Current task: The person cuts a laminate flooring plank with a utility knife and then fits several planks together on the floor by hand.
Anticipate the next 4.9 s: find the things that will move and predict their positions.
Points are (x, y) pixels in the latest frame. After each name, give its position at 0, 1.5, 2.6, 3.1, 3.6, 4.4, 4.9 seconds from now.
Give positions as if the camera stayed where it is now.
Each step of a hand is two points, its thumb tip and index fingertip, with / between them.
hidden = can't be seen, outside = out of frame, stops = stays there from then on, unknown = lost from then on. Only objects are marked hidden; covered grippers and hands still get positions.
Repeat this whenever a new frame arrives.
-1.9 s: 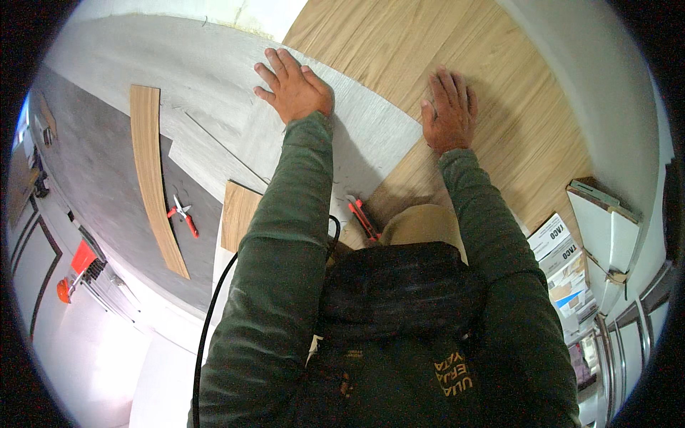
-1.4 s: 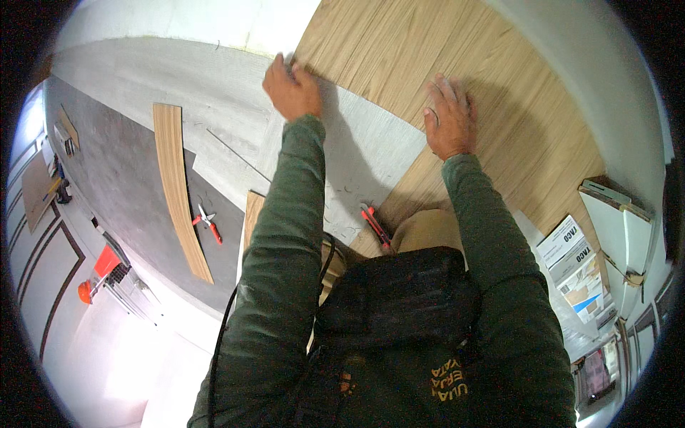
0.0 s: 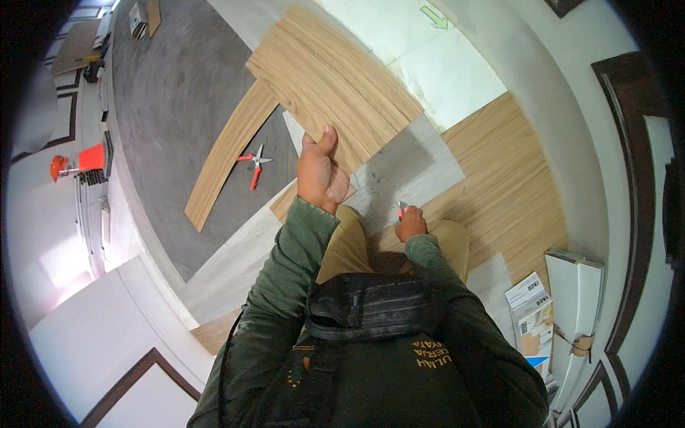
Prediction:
wood-look laminate plank piece: (330, 88) (367, 293) (368, 292) (368, 290) (364, 283) stops
red and black utility knife: (402, 213) (329, 389) (323, 373) (321, 372) (318, 368) (312, 374) (316, 367)
left hand: (328, 126)/(327, 115) (340, 284)/(357, 269) (341, 277)/(359, 267) (340, 272)/(357, 264) (336, 264)/(355, 260) (332, 255)/(354, 249) (335, 253)/(355, 253)
right hand: (399, 220)/(412, 209) (371, 334)/(379, 314) (360, 319)/(379, 304) (361, 318)/(375, 306) (359, 314)/(373, 303) (353, 320)/(367, 309) (358, 314)/(371, 304)

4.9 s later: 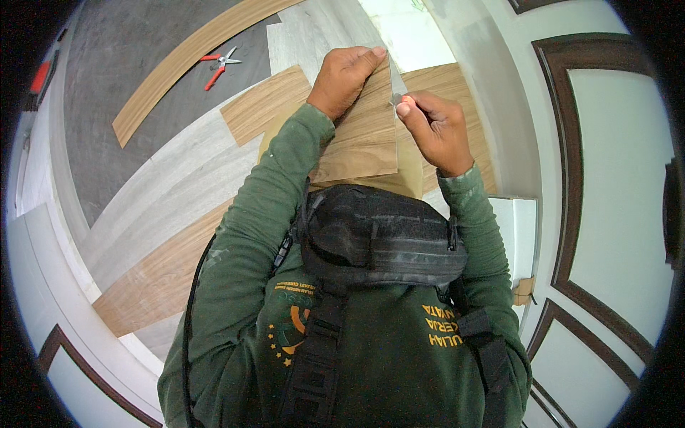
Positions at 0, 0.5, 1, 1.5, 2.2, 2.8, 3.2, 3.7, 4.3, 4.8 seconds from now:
wood-look laminate plank piece: (361, 131) (367, 136) (367, 130) (367, 131) (368, 127) (359, 113) (363, 117) (347, 88) (341, 38) (404, 52)
red and black utility knife: (404, 102) (409, 113) (411, 103) (410, 117) (416, 132) (410, 159) (436, 128) (379, 154) (358, 141) (358, 141)
left hand: (382, 52)/(380, 76) (392, 59)/(390, 81) (389, 55)/(387, 75) (390, 57)/(383, 80) (389, 53)/(385, 77) (374, 40)/(378, 60) (380, 44)/(381, 65) (400, 45)/(380, 51) (403, 66)/(386, 65) (381, 45)/(364, 38)
right hand: (398, 108)/(402, 112) (406, 119)/(408, 123) (404, 109)/(407, 112) (405, 123)/(407, 125) (408, 139)/(410, 138) (407, 164)/(411, 159) (430, 131)/(425, 131) (375, 122)/(380, 120) (370, 107)/(369, 104) (406, 86)/(400, 84)

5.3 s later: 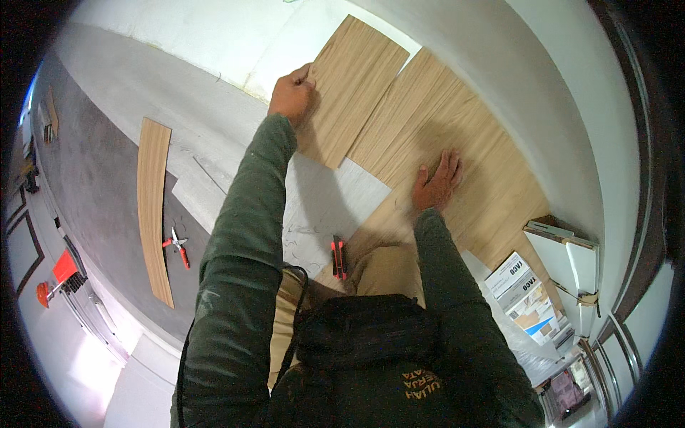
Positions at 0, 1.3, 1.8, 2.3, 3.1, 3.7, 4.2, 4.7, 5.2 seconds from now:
wood-look laminate plank piece: (348, 89) (331, 77) (336, 76) (343, 92) (352, 77) (345, 74) (353, 86) (352, 88) (327, 100)
left hand: (311, 80)/(311, 67) (354, 80)/(326, 58) (362, 82)/(340, 58) (302, 115)/(289, 89) (311, 102)/(293, 79) (365, 88)/(330, 57) (359, 89)/(333, 58) (357, 97)/(334, 60) (286, 106)/(276, 82)

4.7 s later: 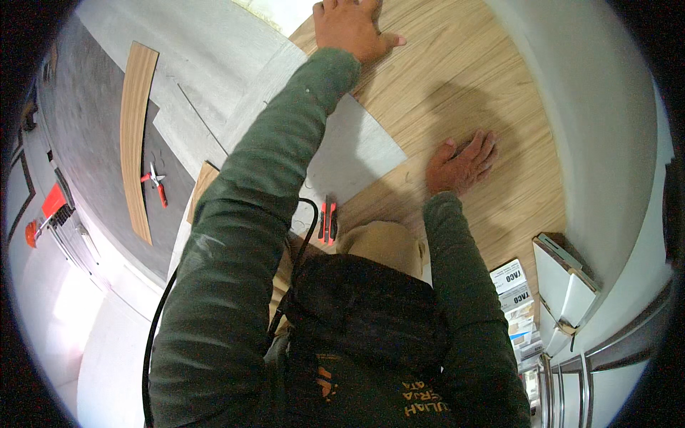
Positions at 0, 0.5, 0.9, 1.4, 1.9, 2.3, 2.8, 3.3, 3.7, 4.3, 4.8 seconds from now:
wood-look laminate plank piece: (391, 21) (352, 26) stops
red and black utility knife: (327, 219) (327, 219) (327, 219) (327, 219) (327, 219) (333, 215) (438, 162) (476, 147) (479, 147) (478, 145) (474, 143)
left hand: (394, 36)/outside (300, 31)/(292, 1) (278, 27)/(278, 3) (278, 27)/(277, 2) (278, 28)/(277, 3) (279, 27)/(278, 1) (283, 30)/(275, 4) (299, 42)/(283, 7) (332, 69)/(308, 20) (325, 60)/(304, 7) (323, 59)/(305, 4)
right hand: (451, 139)/(481, 129) (457, 138)/(485, 130) (459, 137)/(488, 130) (463, 136)/(489, 129) (394, 183)/(406, 181) (329, 218)/(351, 227) (446, 159)/(436, 161) (493, 146)/(479, 148) (487, 145)/(480, 147) (483, 142)/(479, 144) (480, 139)/(477, 140)

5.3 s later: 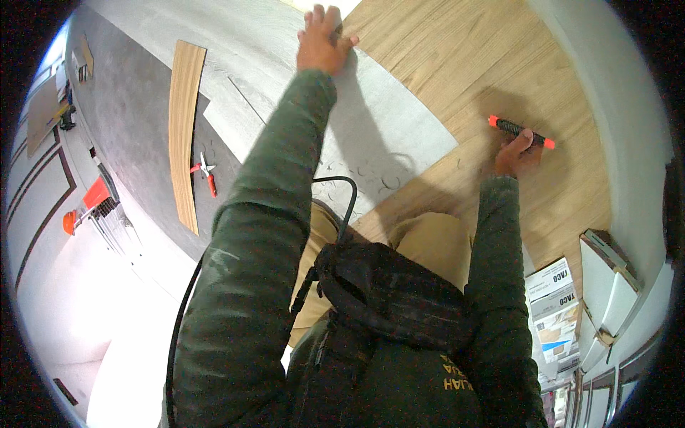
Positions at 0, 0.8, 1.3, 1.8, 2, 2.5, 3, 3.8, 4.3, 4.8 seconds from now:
red and black utility knife: (521, 133) (530, 133) (440, 179) (425, 179) stops
left hand: (358, 38)/(337, 9) (383, 82)/(388, 64) (384, 71)/(373, 44) (383, 74)/(373, 51) (384, 74)/(365, 47) (378, 75)/(370, 47) (376, 76)/(368, 51) (384, 85)/(390, 65) (385, 75)/(372, 47) (384, 75)/(371, 49)
right hand: (527, 129)/(523, 131) (540, 130)/(531, 135) (442, 169)/(459, 177) outside outside (360, 4)/outside outside (475, 22)/(499, 7) (474, 22)/(493, 4) (467, 24)/(484, 5)

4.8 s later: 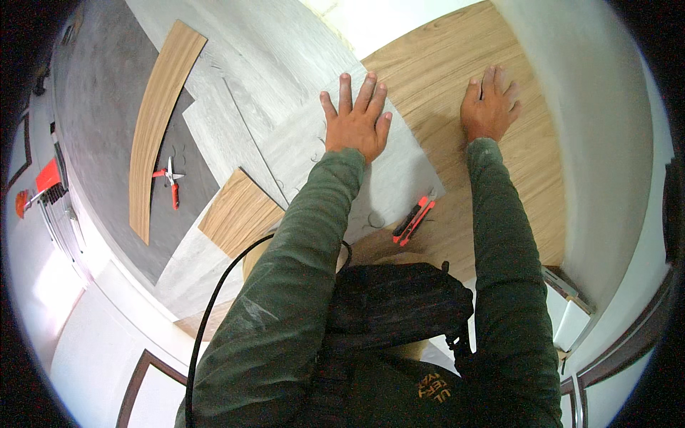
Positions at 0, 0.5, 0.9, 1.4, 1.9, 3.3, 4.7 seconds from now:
short wood-look laminate offcut: (240, 214) (240, 214) (240, 214) (240, 214) (248, 217) outside (209, 275)
left hand: (388, 115)/(380, 86) (391, 119)/(386, 88) (399, 116)/(388, 85) (286, 136)/(268, 114) (237, 208)/(227, 203) outside (191, 228)/(183, 225)
right hand: (474, 82)/(494, 67) (420, 48)/(420, 26) (423, 52)/(424, 27) (420, 56)/(434, 34) (413, 62)/(427, 37) (402, 74)/(418, 53) (420, 72)/(433, 49)

